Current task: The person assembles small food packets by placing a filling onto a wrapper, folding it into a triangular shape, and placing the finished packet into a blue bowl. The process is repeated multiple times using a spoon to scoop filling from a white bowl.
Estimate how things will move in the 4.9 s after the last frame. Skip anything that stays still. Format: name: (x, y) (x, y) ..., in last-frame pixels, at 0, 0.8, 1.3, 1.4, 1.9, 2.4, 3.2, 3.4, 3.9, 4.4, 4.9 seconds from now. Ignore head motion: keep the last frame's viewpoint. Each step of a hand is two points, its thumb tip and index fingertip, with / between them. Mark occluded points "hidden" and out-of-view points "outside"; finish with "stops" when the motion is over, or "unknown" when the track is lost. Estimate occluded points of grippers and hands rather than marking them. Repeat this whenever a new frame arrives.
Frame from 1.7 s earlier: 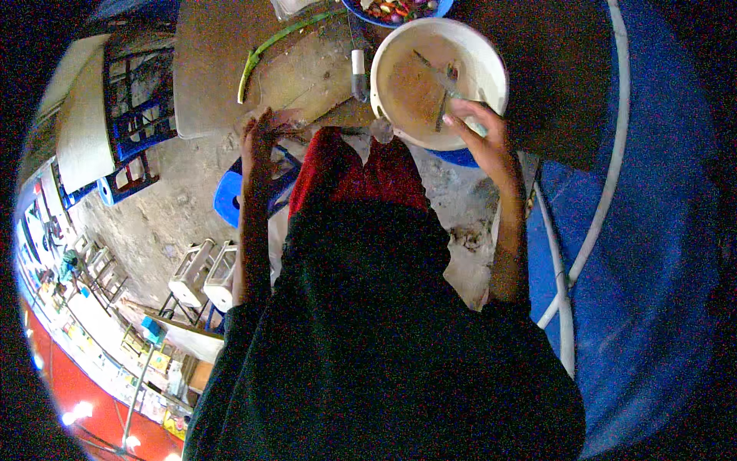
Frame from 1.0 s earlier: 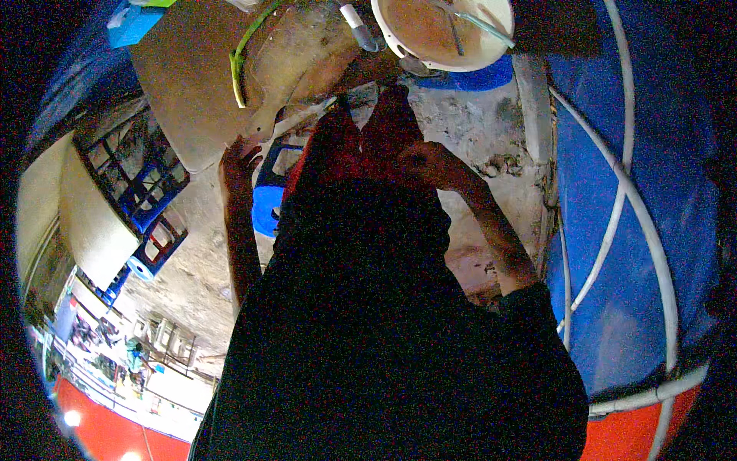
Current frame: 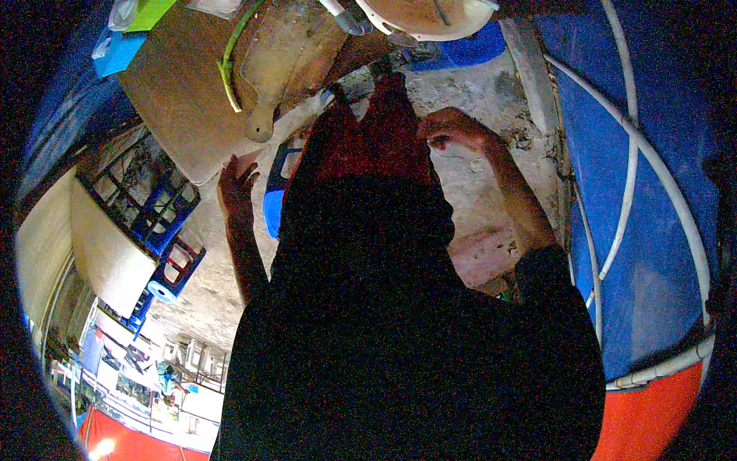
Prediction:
triangular dumpling wrapper: (246, 160) (241, 181) (239, 178) (242, 171) (253, 105) (246, 75) outside outside (305, 22) outside outside
left hand: (230, 165)/(236, 154) (231, 187)/(231, 174) (227, 185)/(232, 176) (222, 179)/(231, 169) (248, 108)/(263, 106) (237, 82)/(234, 69) outside outside (308, 10)/(297, 0) outside outside
right hand: (421, 132)/(417, 138) (340, 141)/(336, 137) (347, 132)/(343, 116) (360, 109)/(365, 86) (283, 98)/(286, 85) outside (466, 7)/outside (465, 9)/outside (457, 15)/(451, 2) (446, 17)/(446, 17) (440, 14)/(433, 2)

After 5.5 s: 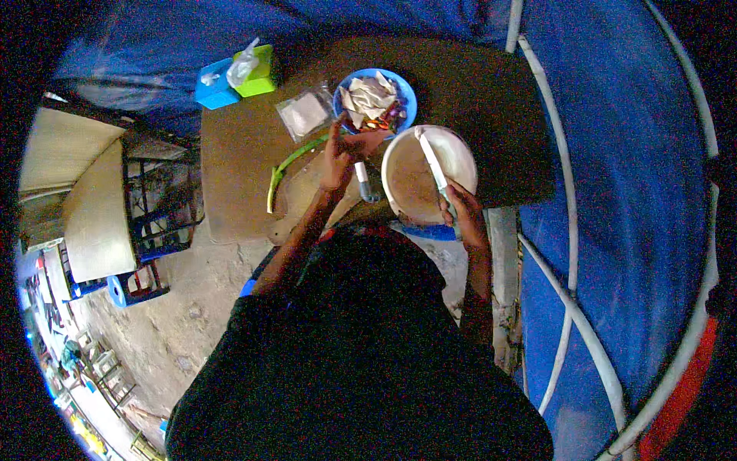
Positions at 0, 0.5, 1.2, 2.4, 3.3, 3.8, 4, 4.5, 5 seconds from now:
green-handled table knife: (436, 173) (399, 164) (454, 165) (434, 190) (431, 194) (417, 195) (423, 191) stops
triangular dumpling wrapper: (368, 139) (366, 123) (351, 120) (377, 170) (381, 171) (381, 175) (381, 173) (372, 169) (375, 178)
left hand: (356, 147)/(350, 119) (344, 125)/(360, 116) (332, 122)/(340, 106) (383, 169)/(388, 167) (384, 170)/(393, 168) (381, 173)/(389, 168) (386, 176)/(391, 168) (375, 174)/(380, 165) (359, 164)/(379, 163)
right hand: (446, 190)/(439, 180) (418, 188)/(409, 169) (459, 182)/(458, 172) (438, 196)/(434, 194) (434, 200)/(435, 198) (422, 199)/(423, 184) (424, 197)/(424, 187) (431, 193)/(424, 190) (432, 200)/(428, 183)

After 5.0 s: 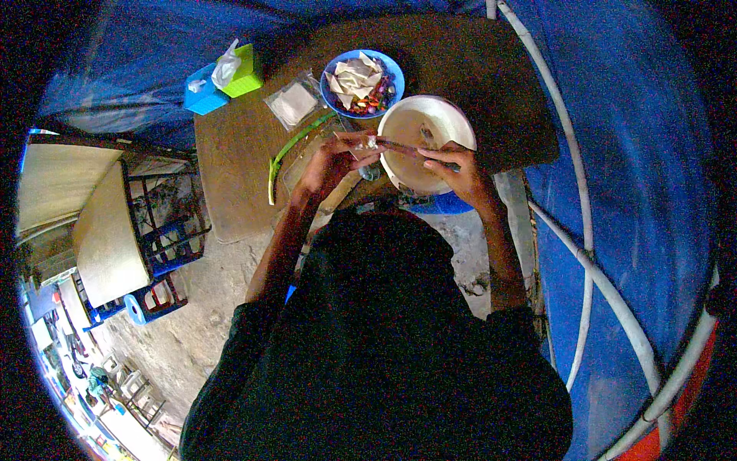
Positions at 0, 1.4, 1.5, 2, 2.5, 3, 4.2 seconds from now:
green-handled table knife: (412, 151) (428, 133) (435, 146) (434, 166) (417, 166) (418, 150) (423, 160)
left hand: (349, 138)/(369, 135) (347, 140)/(361, 133) (358, 151)/(366, 145) (378, 156)/(380, 154) (376, 159)/(381, 152) (352, 142)/(367, 138) (336, 133)/(337, 116)
right hand: (429, 165)/(423, 149) (424, 141)/(419, 139) (431, 149)/(430, 141) (433, 168)/(438, 167) (424, 169)/(422, 166) (433, 160)/(427, 148) (426, 167)/(432, 159)

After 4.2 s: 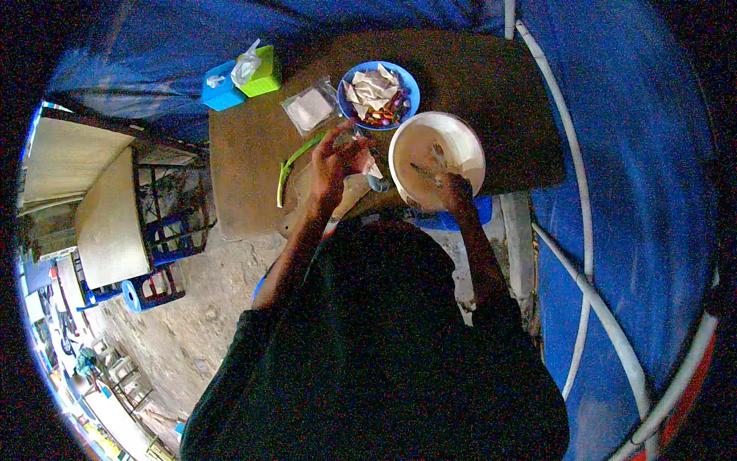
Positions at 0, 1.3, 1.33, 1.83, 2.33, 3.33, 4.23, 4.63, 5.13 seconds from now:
triangular dumpling wrapper: (366, 163) (377, 175) (377, 172) (380, 179) (380, 172) (390, 156) stops
left hand: (351, 141)/(352, 124) (362, 154)/(377, 153) (361, 151)/(376, 149) (381, 152)/(393, 156) (367, 145)/(387, 141) (390, 170)/(396, 153) (387, 174)/(390, 160) (386, 175)/(389, 162) (388, 166)/(393, 156)
right hand: (434, 183)/(441, 175) (404, 162)/(394, 145) (405, 164)/(394, 146) (425, 168)/(404, 148) (387, 185)/(378, 173) (402, 160)/(401, 149) (408, 168)/(410, 155) (404, 172)/(400, 160) (406, 164)/(401, 152)

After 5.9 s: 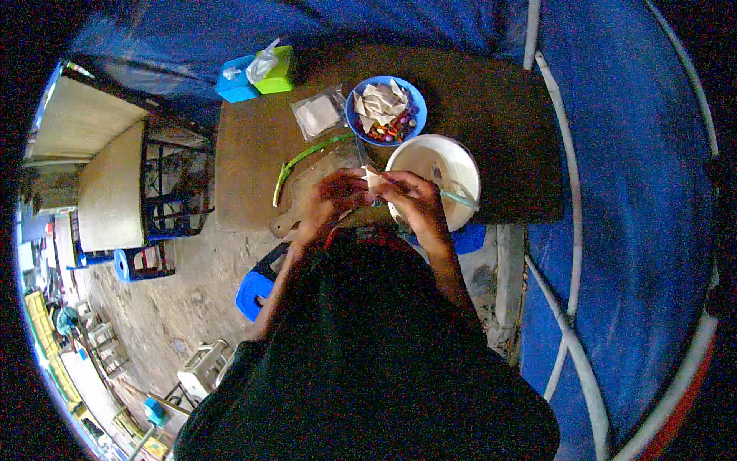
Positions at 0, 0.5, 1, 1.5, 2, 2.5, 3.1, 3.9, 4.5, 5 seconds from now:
triangular dumpling wrapper: (373, 179) (398, 98) hidden hidden hidden hidden hidden hidden hidden hidden
clear plastic bag: (319, 114) (319, 114) (319, 114) (333, 114) (293, 112) (228, 121) (245, 130) (287, 137) (280, 138) (280, 138)
stack of square wrappers: (318, 115) (318, 115) (318, 115) (331, 116) (291, 113) (230, 123) (246, 130) (304, 123) (267, 153) (300, 156)
left hand: (364, 193)/(367, 181) (316, 220)/(322, 221) (285, 175)/(291, 181) (327, 117)/(318, 126) (273, 119)/(285, 114) (231, 133)/(241, 119) (246, 137)/(254, 126) (275, 135)/(279, 136) (264, 136)/(292, 131) (260, 140)/(294, 138)
right hand: (383, 189)/(383, 176) (402, 102)/(403, 101) (390, 120)/(395, 127) (374, 216)/(375, 216) (341, 170)/(343, 165) (245, 125)/(241, 112) (250, 136)/(246, 119) (311, 123)/(316, 119) (268, 158)/(277, 123) (345, 132)/(349, 135)

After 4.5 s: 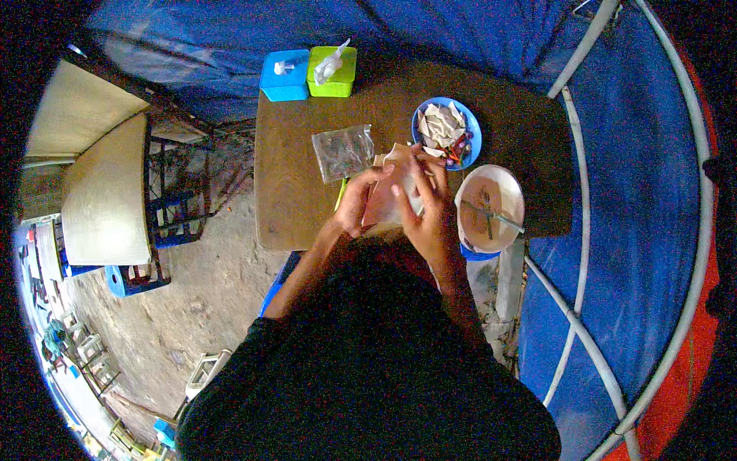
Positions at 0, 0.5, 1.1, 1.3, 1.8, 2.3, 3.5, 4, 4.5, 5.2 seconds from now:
stack of square wrappers: (393, 187) (422, 192) (415, 197) (411, 195) (404, 197) (399, 207) (405, 198) (392, 195) (398, 201) (391, 203)
left hand: (386, 166)/(405, 160) (378, 169)/(406, 168) (381, 172)/(403, 169) (382, 173)/(402, 162) (379, 181)/(402, 172) (377, 207)/(395, 199) (396, 194)/(407, 191) (381, 198)/(385, 197) (384, 207)/(383, 204) (365, 195)/(389, 189)
right hand: (395, 193)/(410, 157) (474, 178)/(469, 177) (429, 190)/(438, 181) (427, 195)/(429, 186) (426, 198)/(423, 183) (400, 213)/(401, 198) (401, 198)/(408, 193) (399, 203)/(406, 194) (423, 195)/(412, 187) (406, 198)/(421, 179)

